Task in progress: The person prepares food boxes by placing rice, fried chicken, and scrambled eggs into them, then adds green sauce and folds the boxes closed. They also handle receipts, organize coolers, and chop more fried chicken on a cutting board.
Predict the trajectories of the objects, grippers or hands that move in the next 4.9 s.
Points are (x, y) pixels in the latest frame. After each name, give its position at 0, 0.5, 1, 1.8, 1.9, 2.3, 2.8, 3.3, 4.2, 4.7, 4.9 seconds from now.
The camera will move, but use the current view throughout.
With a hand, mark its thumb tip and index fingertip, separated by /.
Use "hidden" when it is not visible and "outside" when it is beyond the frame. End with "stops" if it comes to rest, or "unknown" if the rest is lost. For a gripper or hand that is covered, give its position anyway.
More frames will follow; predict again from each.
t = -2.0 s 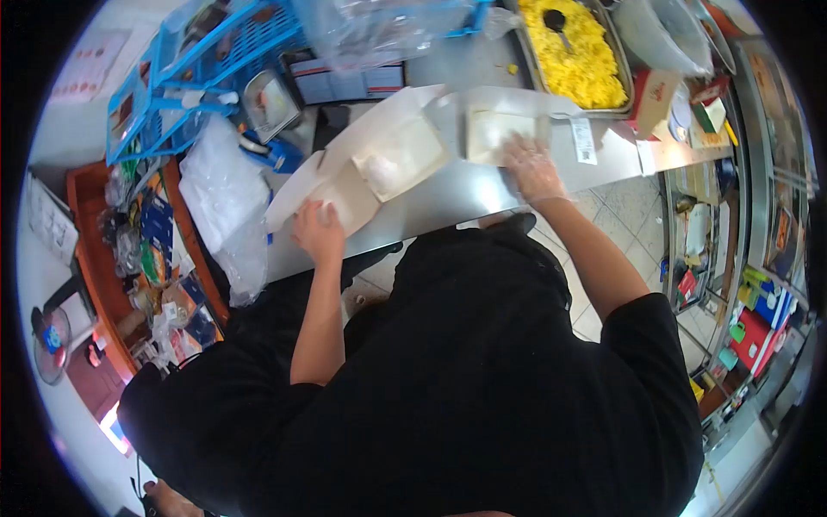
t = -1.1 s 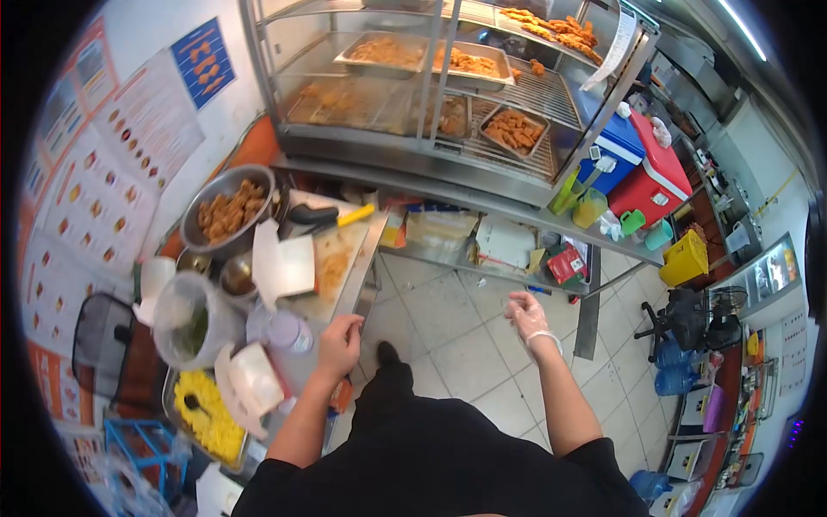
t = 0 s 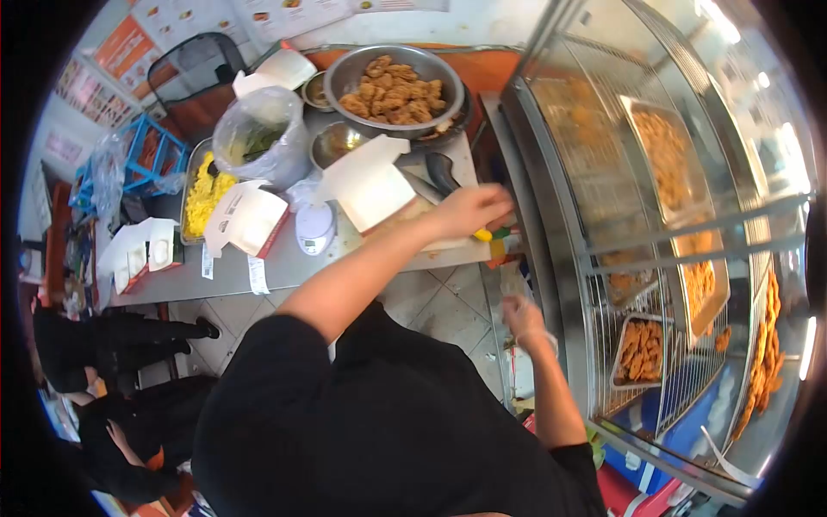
empty white, red and green takeaway box: (371, 187) (354, 202) (217, 58) (248, 64) (248, 64) (248, 64) hidden hidden hidden hidden hidden
black stone pestle: (442, 172) (442, 172) (442, 172) (442, 172) (442, 172) (442, 172) (442, 172) (442, 172) (397, 205) (405, 191) (396, 187)
fried chicken piece: hidden hidden (384, 100) (368, 93) (369, 165) (371, 232) stops
fried chicken piece: hidden hidden hidden hidden hidden hidden (397, 80) (399, 209) stops
left hand: (506, 206)/(507, 207) (332, 226)/(329, 229) (220, 87)/(223, 103) (281, 291)/(287, 293) (290, 289)/(297, 293) (285, 291)/(290, 291) (316, 312)/(319, 312) (293, 276)/(294, 275) (280, 313)/(281, 310) (286, 336)/(287, 333) (282, 329)/(283, 324)
right hand: (506, 301)/(506, 297) (390, 192)/(395, 189) (376, 89)/(380, 70) (352, 96)/(356, 70) (362, 161)/(347, 139) (350, 147)/(339, 145) (384, 78)/(389, 73) (408, 197)/(408, 172) (401, 213)/(399, 185) (400, 204)/(411, 173) (387, 206)/(399, 180)

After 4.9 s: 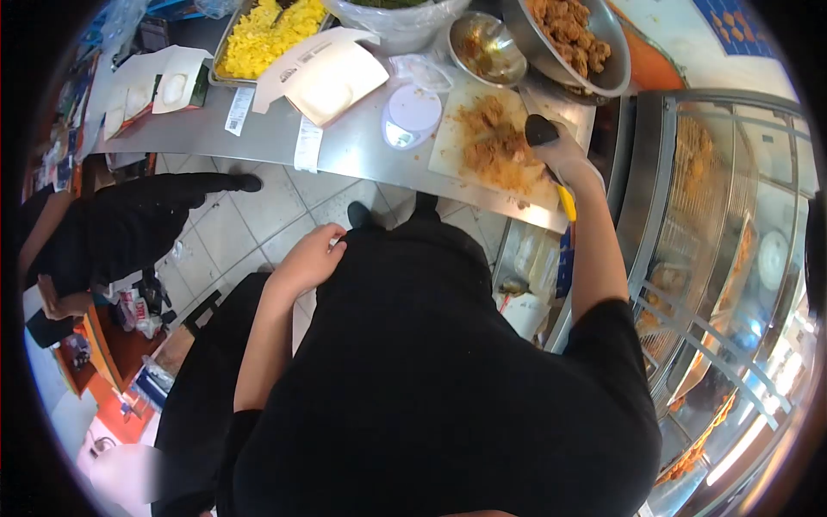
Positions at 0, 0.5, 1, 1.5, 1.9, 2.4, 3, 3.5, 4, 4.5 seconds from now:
black stone pestle: (541, 132) (490, 144) (507, 101) (486, 107) (489, 105) (571, 127) (570, 137) stops
fried chicken piece: (514, 142) (514, 142) (514, 142) (514, 142) (514, 142) (514, 142) (506, 137) (543, 142) (218, 35) (192, 85)
left hand: (341, 240)/(341, 231) (302, 246)/(302, 236) (307, 249)/(306, 240) (353, 232)/(353, 222) (406, 220)/(406, 209) (413, 217)/(412, 211) (413, 209)/(411, 200) (361, 212)/(359, 205) (250, 211)/(253, 207) (188, 224)/(191, 222)
right hand: (531, 152)/(546, 126) (471, 166)/(499, 135) (489, 120)/(512, 89) (491, 132)/(498, 104) (516, 125)/(503, 93) (562, 138)/(580, 116) (515, 147)/(525, 117) (561, 123)/(552, 115) (173, 56)/(179, 34) (150, 35)/(157, 33)

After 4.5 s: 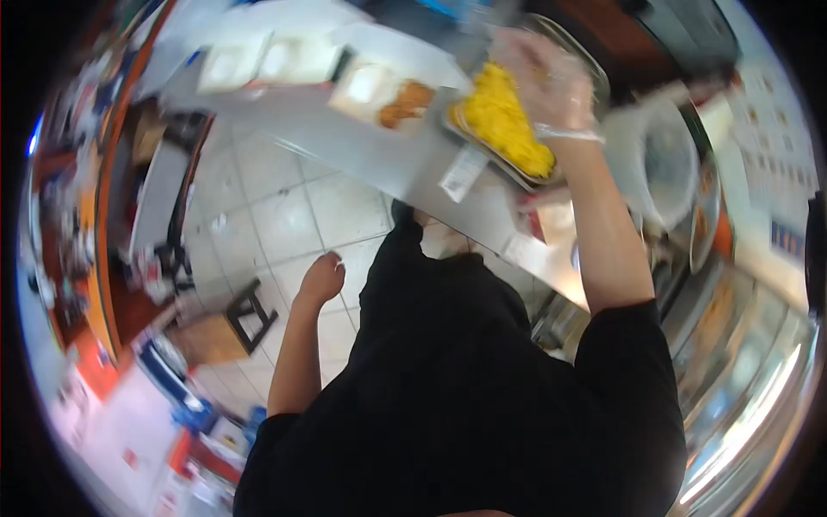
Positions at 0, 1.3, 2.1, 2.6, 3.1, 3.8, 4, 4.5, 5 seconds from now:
fried chicken piece: (611, 289) (611, 289) (611, 289) (611, 289) (611, 289) (610, 287) (617, 281) (625, 279) (605, 258)
fried chicken piece: hidden (639, 252) (460, 154) (320, 60) stops
left hand: (336, 261)/(335, 257) (427, 279)/(423, 279) (324, 258)/(324, 259) (270, 303)/(272, 303) (280, 63)/(273, 50) (301, 150)/(299, 136) (341, 235)/(337, 224) (385, 255)/(379, 246) (344, 234)/(339, 226)
right hand: (505, 52)/(492, 46) (645, 261)/(649, 254) (469, 130)/(438, 110) (297, 97)/(293, 86) (596, 316)/(594, 309) (606, 296)/(629, 274) (613, 290)/(634, 272) (622, 280)/(633, 272) (636, 254)/(617, 232)

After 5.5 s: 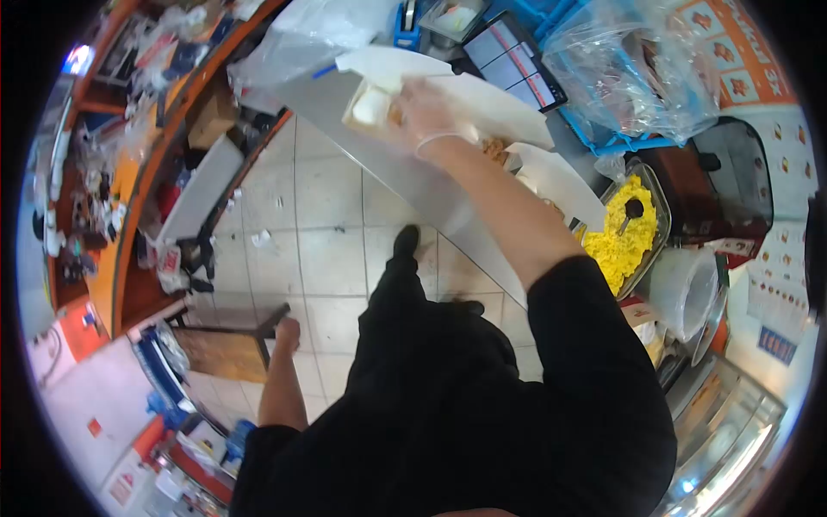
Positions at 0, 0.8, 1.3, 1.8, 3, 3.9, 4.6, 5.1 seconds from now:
white takeaway box with green side: (556, 191) (556, 191) (556, 191) (556, 191) (556, 191) (556, 191) (528, 204) (523, 207)
paper receipt: (560, 286) (560, 286) (561, 271) (500, 242) (485, 243) stops
small black scoop: (633, 209) (633, 209) (633, 209) (633, 209) (630, 208) (637, 209) (539, 216) (643, 215)
left hand: (298, 326)/(295, 324) (523, 286)/(524, 281) (557, 303)/(573, 283) (494, 289)/(508, 270) (477, 235)/(487, 223) (424, 261)/(423, 253) (493, 200)/(493, 209) (464, 218)/(465, 219)
right hand: (401, 112)/(403, 94) (540, 373)/(538, 369) (604, 284)/(592, 278) (582, 284)/(577, 275) (628, 210)/(637, 204) (642, 203)/(644, 207) (544, 233)/(564, 212) (632, 214)/(644, 218)

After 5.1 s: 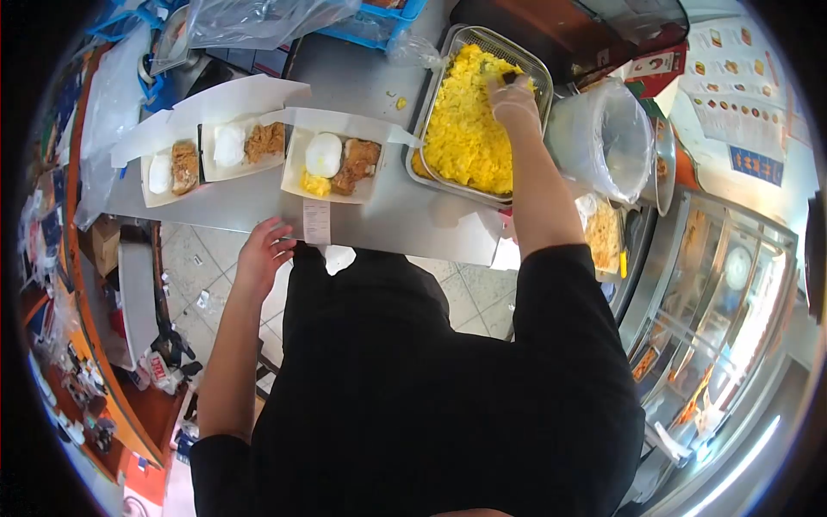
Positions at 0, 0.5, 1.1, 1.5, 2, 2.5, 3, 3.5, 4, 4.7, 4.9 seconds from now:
small black scoop: (509, 79) (498, 80) (282, 98) (368, 104) (502, 70) (493, 82) (512, 88) (488, 82) (347, 81) (356, 68) (499, 91)
left hand: (268, 220)/(280, 214) (238, 235)/(251, 227) (210, 191)/(221, 185) (204, 188)/(219, 177) (211, 258)/(221, 248) (229, 257)/(240, 248) (183, 245)/(195, 237) (170, 261)/(182, 253) (157, 226)/(168, 215) (157, 205)/(168, 194) (158, 216)/(169, 205)
right hand: (490, 85)/(512, 82) (490, 81)/(492, 91) (244, 126)/(257, 119) (325, 131)/(353, 90) (489, 71)/(514, 70) (492, 82)/(495, 92) (499, 81)/(508, 94) (475, 78)/(475, 95) (290, 82)/(298, 106) (289, 114)/(310, 89) (468, 108)/(482, 94)

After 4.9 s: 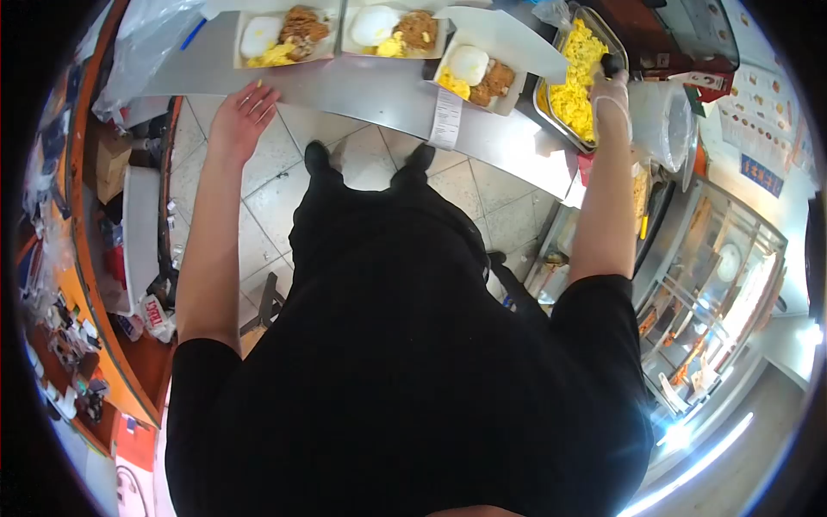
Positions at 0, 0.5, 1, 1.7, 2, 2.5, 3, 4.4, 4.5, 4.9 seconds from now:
small black scoop: (611, 65) (576, 54) stops
sauce spoon: hidden hidden hidden hidden hidden hidden (645, 90) (678, 123) (685, 127) (663, 117)
left hand: (244, 87)/(258, 78) (352, 144)/(351, 140) (626, 144)/(625, 127) (659, 163)/(664, 146) (661, 164)/(669, 147) (662, 165)/(669, 148) (661, 160)/(676, 148) (646, 145)/(657, 125) (612, 124)/(618, 102) (350, 86)/(349, 83)
right hand: (603, 70)/(611, 64) (688, 137)/(688, 132) (672, 119)/(668, 114) (639, 92)/(636, 89) (642, 97)/(638, 94) (640, 105)/(638, 101) (645, 93)/(641, 97) (689, 131)/(684, 128) (695, 141)/(691, 136) (680, 129)/(674, 122)

